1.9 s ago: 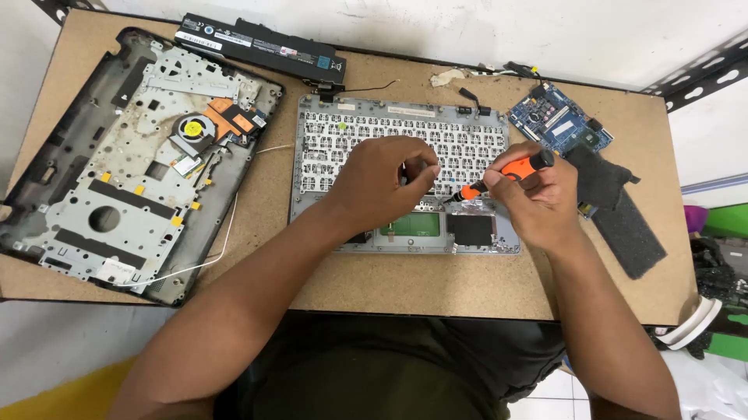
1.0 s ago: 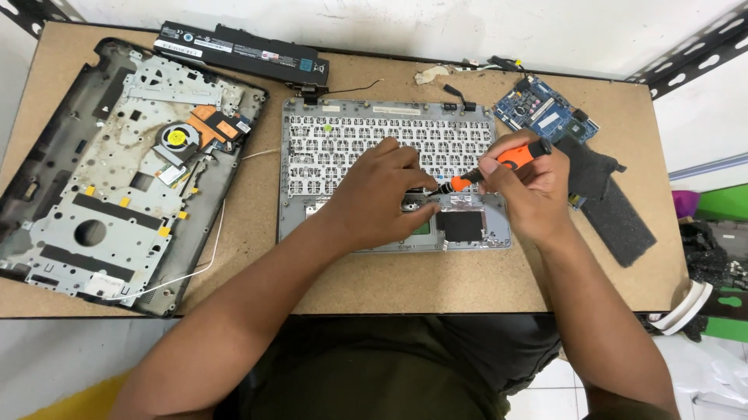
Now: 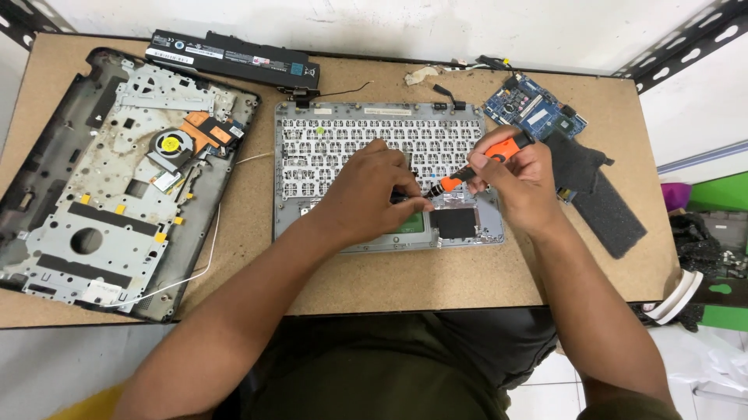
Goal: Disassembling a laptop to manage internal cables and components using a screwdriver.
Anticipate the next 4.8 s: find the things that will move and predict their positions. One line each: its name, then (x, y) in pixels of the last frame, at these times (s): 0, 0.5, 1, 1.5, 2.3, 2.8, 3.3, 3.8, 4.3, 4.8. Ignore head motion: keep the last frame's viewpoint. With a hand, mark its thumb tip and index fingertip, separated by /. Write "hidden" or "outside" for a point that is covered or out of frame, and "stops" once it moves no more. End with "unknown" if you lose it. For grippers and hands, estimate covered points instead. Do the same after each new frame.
orange and black screwdriver: (478, 165) (486, 157) (484, 150) (472, 149) (471, 147) (471, 149) (473, 150) (478, 154) (469, 165) (466, 169)
left hand: (425, 203)/(415, 203) (431, 199)/(426, 201) (425, 168)/(421, 169) (407, 133)/(410, 146) (397, 127)/(413, 137) (394, 127)/(412, 137) (400, 132)/(415, 141) (418, 146)/(423, 144) (423, 180)/(434, 179) (424, 190)/(431, 188)
right hand: (474, 157)/(472, 156) (489, 145)/(480, 150) (498, 147)/(485, 143) (482, 155)/(471, 143) (486, 156)/(475, 138) (483, 159)/(474, 140) (487, 159)/(475, 140) (484, 153)/(471, 145) (465, 159)/(458, 164) (460, 163)/(454, 168)

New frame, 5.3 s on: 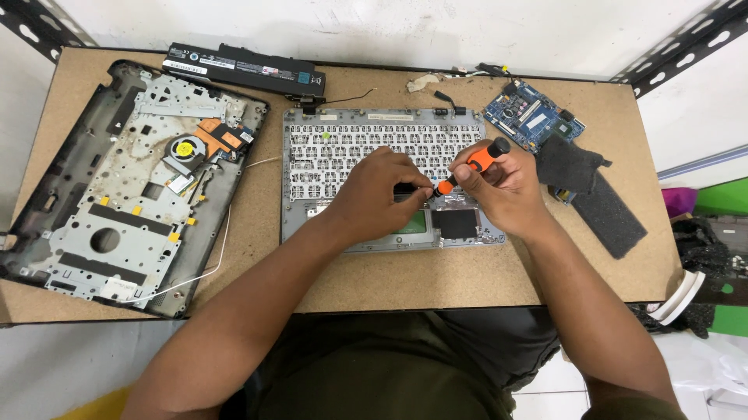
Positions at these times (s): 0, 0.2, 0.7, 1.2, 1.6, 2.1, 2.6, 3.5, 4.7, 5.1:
orange and black screwdriver: (464, 170) (462, 173) (455, 177) (453, 179) (447, 181) (449, 181) (448, 181) (442, 176) stops
left hand: (428, 192)/(432, 189) (433, 197)/(434, 191) (434, 200)/(436, 193) (448, 204)/(437, 193) (448, 203)/(440, 189) (444, 199)/(443, 184) (443, 199)/(441, 182) (452, 197)/(434, 188) (445, 190)/(445, 183) (455, 190)/(432, 184)
right hand: (458, 165)/(452, 167) (450, 170)/(447, 170) (442, 176)/(437, 175) (435, 182)/(432, 176) (572, 280)/(548, 297) unknown

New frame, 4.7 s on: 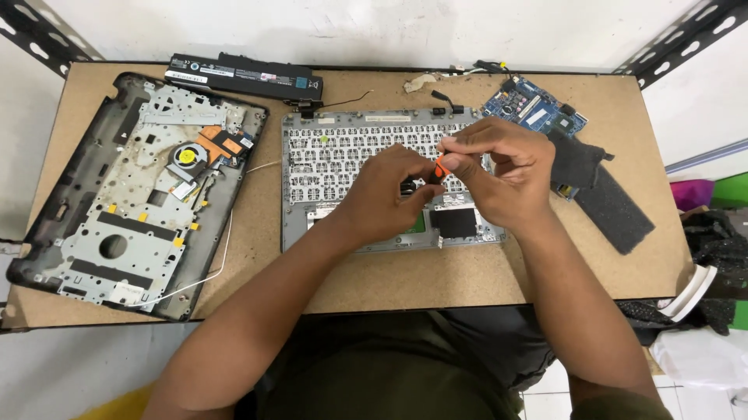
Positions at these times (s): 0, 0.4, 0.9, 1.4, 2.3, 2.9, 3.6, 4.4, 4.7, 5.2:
left hand: (440, 190)/(439, 182) (448, 189)/(425, 184) (448, 190)/(428, 178) (445, 191)/(434, 177) (442, 186)/(445, 184) (447, 188)/(445, 163) (442, 183)/(445, 168) (445, 188)/(448, 172) (453, 180)/(450, 157) (459, 184)/(450, 162)
right hand: (440, 154)/(445, 144) (438, 156)/(441, 145) (437, 159)/(441, 147) (441, 156)/(443, 147) (443, 153)/(445, 143) (444, 156)/(445, 148) (452, 159)/(454, 151) (456, 167)/(456, 163) (464, 162)/(468, 156) (457, 161)/(459, 153)

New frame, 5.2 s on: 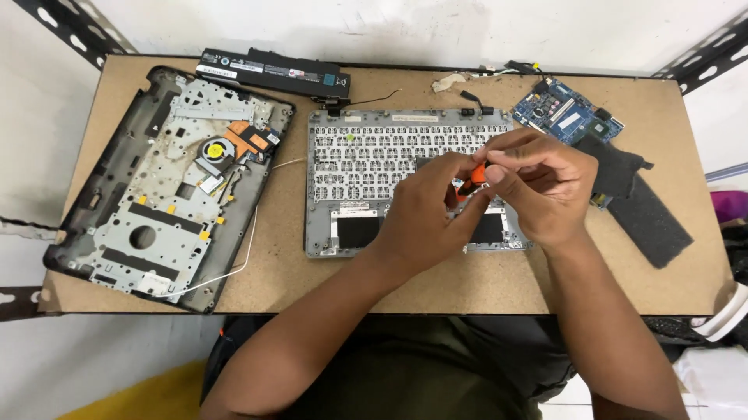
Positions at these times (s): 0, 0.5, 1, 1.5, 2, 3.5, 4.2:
orange and black screwdriver: (471, 182) (472, 176) (466, 178) (469, 177) (468, 176) (581, 140) (575, 149)
left hand: (489, 191)/(481, 168) (479, 183)/(482, 165) (484, 186)/(470, 161) (477, 189)/(472, 180) (475, 185)/(462, 186) (469, 185)/(472, 186) (469, 182)/(472, 182)
right hand: (489, 168)/(491, 160) (488, 161)/(491, 154) (476, 169)/(481, 160) (485, 163)/(488, 155) (481, 166)/(485, 155) (612, 88)/(614, 78) (578, 102)/(580, 91)

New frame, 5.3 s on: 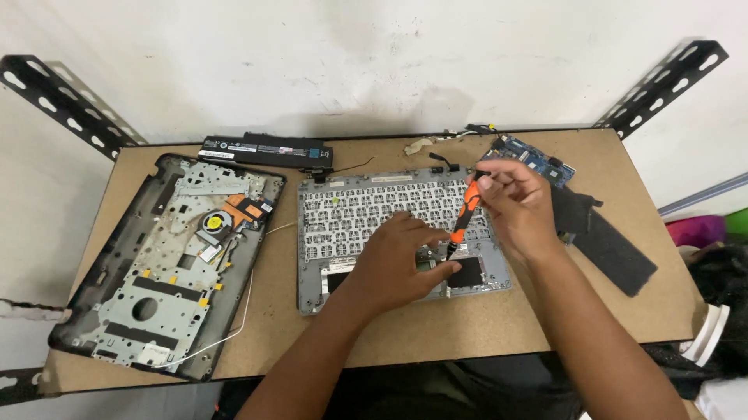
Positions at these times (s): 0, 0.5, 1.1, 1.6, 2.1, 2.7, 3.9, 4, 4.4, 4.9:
orange and black screwdriver: (466, 213) (473, 209) (478, 200) (481, 190) (467, 189) stops
left hand: (457, 263)/(452, 238) (451, 261)/(446, 249) (448, 247)/(447, 251) (444, 231)/(436, 234) (429, 210)/(419, 215) (425, 205)/(414, 212) (426, 206)/(413, 214) (426, 205)/(414, 215) (431, 213)/(417, 221) (430, 210)/(418, 220)
right hand: (483, 179)/(483, 165) (495, 173)/(496, 157) (508, 170)/(512, 154) (518, 164)/(524, 151) (505, 170)/(513, 159) (508, 168)/(512, 162) (510, 167)/(517, 159) (511, 167)/(516, 159) (511, 166)/(514, 155) (511, 166)/(511, 155)

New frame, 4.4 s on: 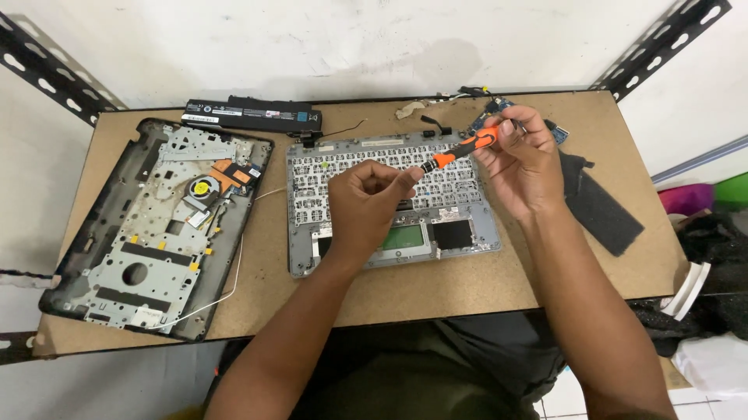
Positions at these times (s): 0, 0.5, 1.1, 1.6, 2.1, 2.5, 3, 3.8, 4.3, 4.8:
orange and black screwdriver: (464, 149) (462, 149) (462, 149) (467, 147) (468, 147) (468, 148) (497, 174) hidden hidden hidden
left hand: (421, 172)/(407, 181) (420, 168)/(408, 180) (410, 160)/(408, 179) (403, 158)/(406, 180) (405, 158)/(408, 181) (405, 159)/(410, 183) (404, 161)/(409, 178) (413, 167)/(409, 184) (416, 166)/(414, 183) (413, 177)/(418, 174)
right hand: (504, 125)/(507, 114) (504, 125)/(504, 113) (505, 127)/(506, 114) (512, 126)/(515, 114) (513, 126)/(517, 113) (515, 126)/(518, 115) (505, 120)/(497, 117) (421, 181)/(415, 175) (422, 178)/(416, 175) (425, 174)/(418, 171)

